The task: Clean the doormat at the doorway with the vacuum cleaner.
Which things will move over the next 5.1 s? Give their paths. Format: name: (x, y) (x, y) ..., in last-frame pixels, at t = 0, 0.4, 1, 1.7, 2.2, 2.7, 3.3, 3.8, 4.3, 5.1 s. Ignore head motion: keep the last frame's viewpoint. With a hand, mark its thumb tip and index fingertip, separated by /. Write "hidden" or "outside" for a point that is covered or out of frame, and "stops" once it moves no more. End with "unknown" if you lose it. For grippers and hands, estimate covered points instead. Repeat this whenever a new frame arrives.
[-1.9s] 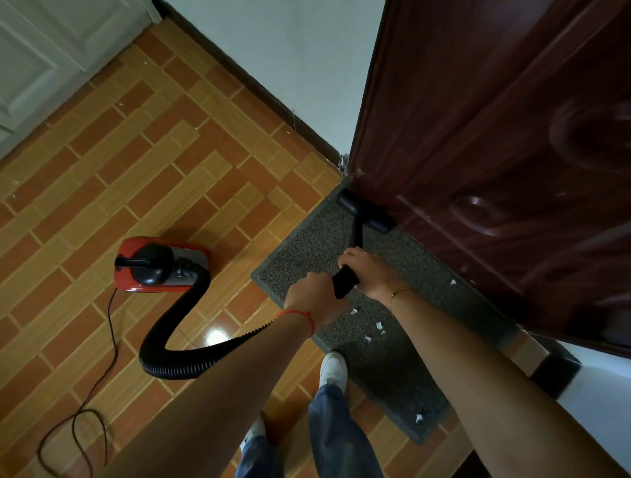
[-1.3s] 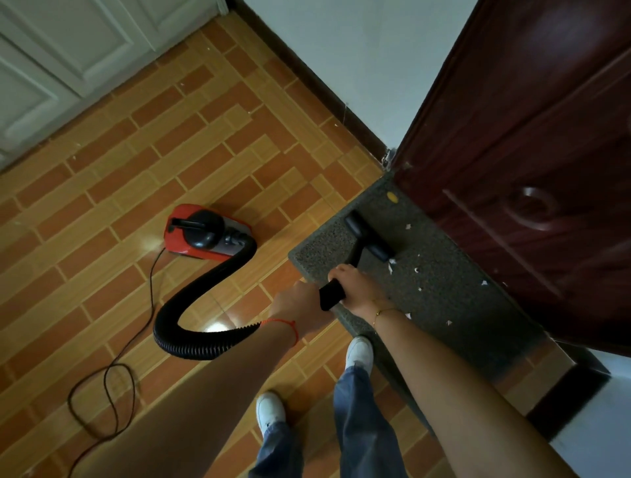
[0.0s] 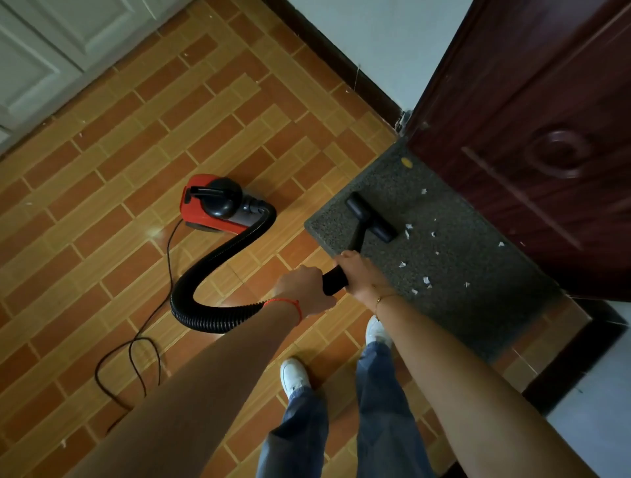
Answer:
black vacuum wand with hose and floor nozzle: (334, 280) (404, 239) (448, 215) (410, 257) (354, 310) (341, 320) (415, 262) (464, 211) (443, 237) (347, 327)
left hand: (327, 295)/(317, 293) (399, 248)/(392, 252) (447, 226)/(440, 228) (409, 267)/(401, 268) (350, 327)/(340, 321) (334, 337)/(326, 330) (413, 274)/(406, 275) (466, 220)/(455, 221) (443, 245)/(435, 246) (339, 349)/(329, 344)
right hand: (349, 272)/(339, 268) (418, 232)/(406, 228) (459, 209)/(447, 208) (419, 253)/(411, 249) (370, 302)/(359, 297) (359, 311)/(348, 302) (427, 255)/(417, 252) (472, 207)/(461, 206) (449, 233)/(441, 231) (356, 322)/(352, 318)

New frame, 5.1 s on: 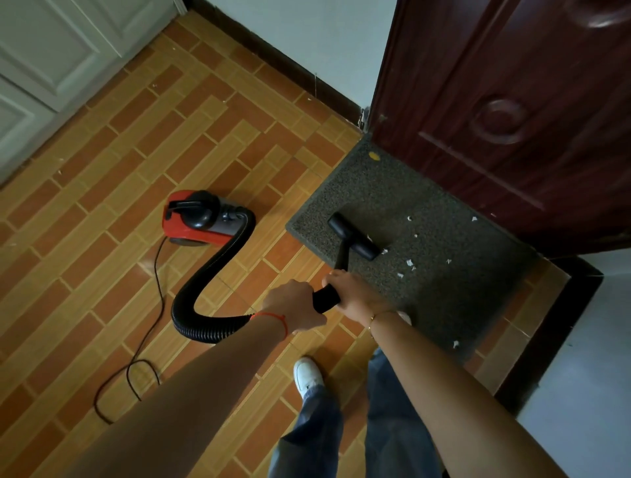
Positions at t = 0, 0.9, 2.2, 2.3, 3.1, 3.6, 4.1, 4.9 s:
black vacuum wand with hose and floor nozzle: (325, 298) (378, 264) (423, 234) (412, 246) (328, 322) (364, 302) (440, 241) (450, 224)
left hand: (318, 316)/(309, 313) (376, 276)/(367, 274) (423, 243)/(413, 245) (410, 256)/(402, 258) (322, 341)/(313, 335) (360, 317)/(350, 311) (442, 250)/(433, 250) (454, 233)/(445, 233)
right hand: (334, 294)/(331, 291) (389, 256)/(381, 254) (429, 233)/(424, 232) (418, 244)/(412, 242) (343, 314)/(335, 311) (376, 294)/(368, 291) (445, 238)/(440, 236) (453, 223)/(447, 222)

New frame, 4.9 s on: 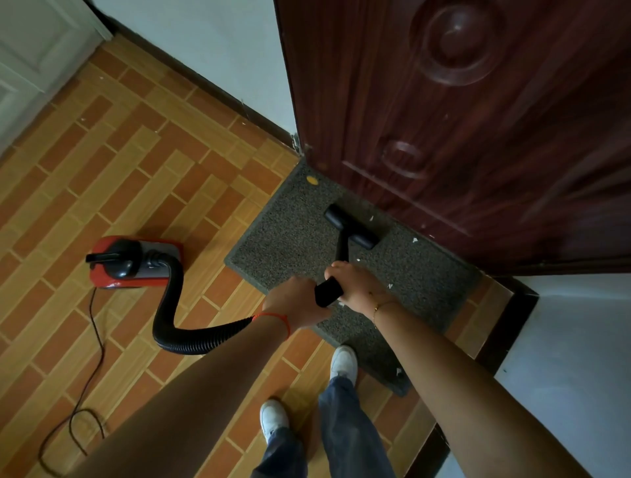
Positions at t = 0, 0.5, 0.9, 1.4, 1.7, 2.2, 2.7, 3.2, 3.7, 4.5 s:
black vacuum wand with hose and floor nozzle: (328, 291) (281, 352) (245, 381) (292, 346) (332, 307) (364, 280) (335, 311) (286, 378) (240, 447) (265, 422)
left hand: (324, 307)/(315, 308) (268, 373)/(260, 370) (231, 406)/(226, 396) (279, 366)/(273, 363) (325, 325)/(317, 325) (362, 296)/(353, 294) (332, 325)/(323, 327) (277, 404)/(271, 398) outside/(221, 469) (256, 449)/(251, 436)
right hand: (339, 284)/(334, 283) (292, 343)/(290, 343) (264, 369)/(258, 365) (308, 333)/(300, 331) (346, 298)/(339, 296) (376, 270)/(369, 270) (348, 301)/(342, 299) (304, 365)/(295, 360) (261, 429)/(253, 424) (288, 406)/(277, 392)

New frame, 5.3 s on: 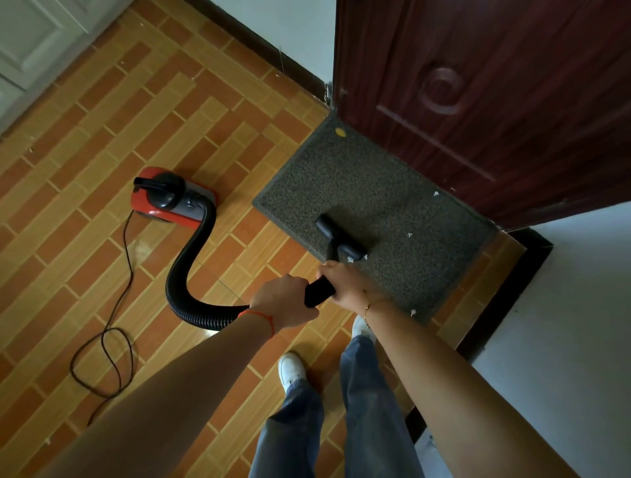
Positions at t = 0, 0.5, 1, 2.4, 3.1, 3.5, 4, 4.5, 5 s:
black vacuum wand with hose and floor nozzle: (318, 291) (284, 320) (318, 293) (389, 221) (302, 326) (276, 352) (308, 335) (375, 278) (428, 229)
left hand: (312, 306)/(305, 302) (276, 335)/(270, 329) (309, 308)/(302, 304) (387, 228)/(381, 231) (294, 344)/(286, 340) (266, 372)/(258, 367) (298, 352)/(291, 347) (369, 291)/(361, 290) (423, 238)/(416, 237)
right hand: (331, 284)/(322, 277) (304, 311)/(294, 301) (335, 287)/(325, 278) (398, 216)/(393, 217) (317, 320)/(313, 317) (296, 344)/(290, 337) (326, 326)/(319, 323) (385, 273)/(381, 270) (435, 226)/(434, 221)

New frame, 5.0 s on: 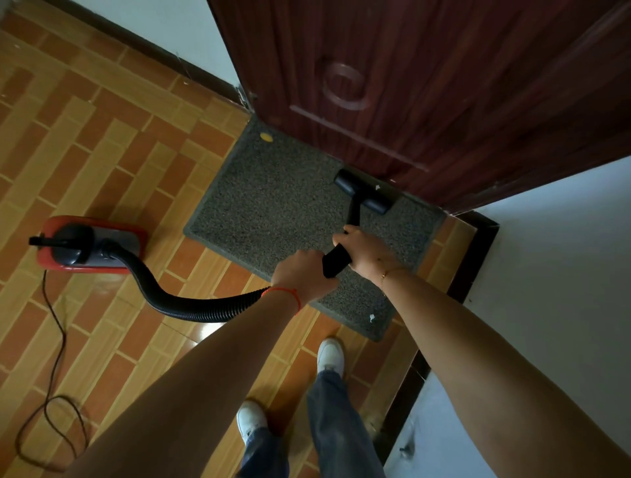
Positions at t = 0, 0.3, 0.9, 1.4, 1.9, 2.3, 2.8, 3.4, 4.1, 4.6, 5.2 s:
black vacuum wand with hose and floor nozzle: (336, 260) (348, 252) (333, 273) (289, 347) (242, 414) (257, 395) (324, 301) (351, 260) (310, 367) (281, 477) outside
left hand: (328, 276)/(322, 275) (344, 266)/(335, 264) (330, 288)/(321, 288) (284, 369)/(273, 366) (231, 444)/(223, 437) (248, 423)/(239, 415) (318, 318)/(310, 319) (345, 274)/(339, 274) (306, 391)/(296, 383) outside outside
right hand: (348, 251)/(343, 248) (362, 243)/(353, 236) (347, 264)/(341, 261) (304, 335)/(298, 332) (260, 397)/(256, 393) (279, 379)/(271, 371) (337, 290)/(333, 288) (363, 247)/(356, 246) (325, 349)/(320, 349) (296, 458)/(293, 459) (316, 464)/(311, 455)

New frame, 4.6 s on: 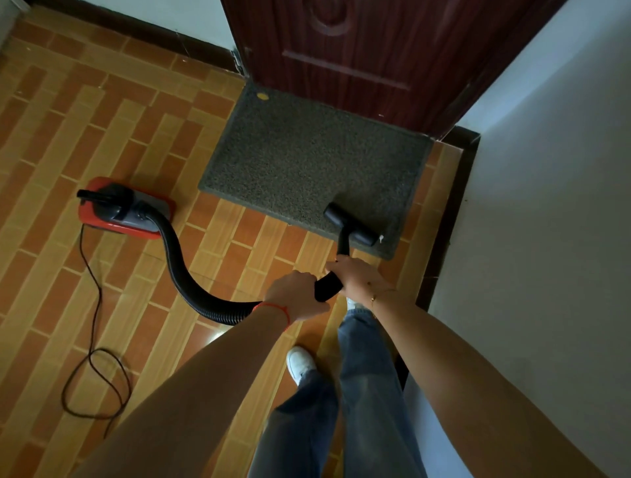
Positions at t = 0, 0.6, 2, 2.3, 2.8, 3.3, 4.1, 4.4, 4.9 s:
black vacuum wand with hose and floor nozzle: (327, 286) (344, 296) (402, 160) (414, 151) (392, 188) (352, 256) (333, 284) (363, 256) (396, 202)
left hand: (322, 303)/(312, 299) (338, 313)/(331, 309) (400, 165)/(393, 165) (414, 154)/(406, 155) (392, 193)/(382, 193) (349, 268)/(340, 265) (328, 298)/(320, 293) (357, 268)/(350, 263) (393, 208)/(388, 205)
right hand: (337, 279)/(335, 277) (355, 286)/(349, 282) (416, 156)/(405, 154) (425, 150)/(415, 147) (397, 185)/(393, 185) (358, 250)/(356, 250) (346, 279)/(338, 273) (371, 251)/(363, 246) (407, 200)/(396, 196)

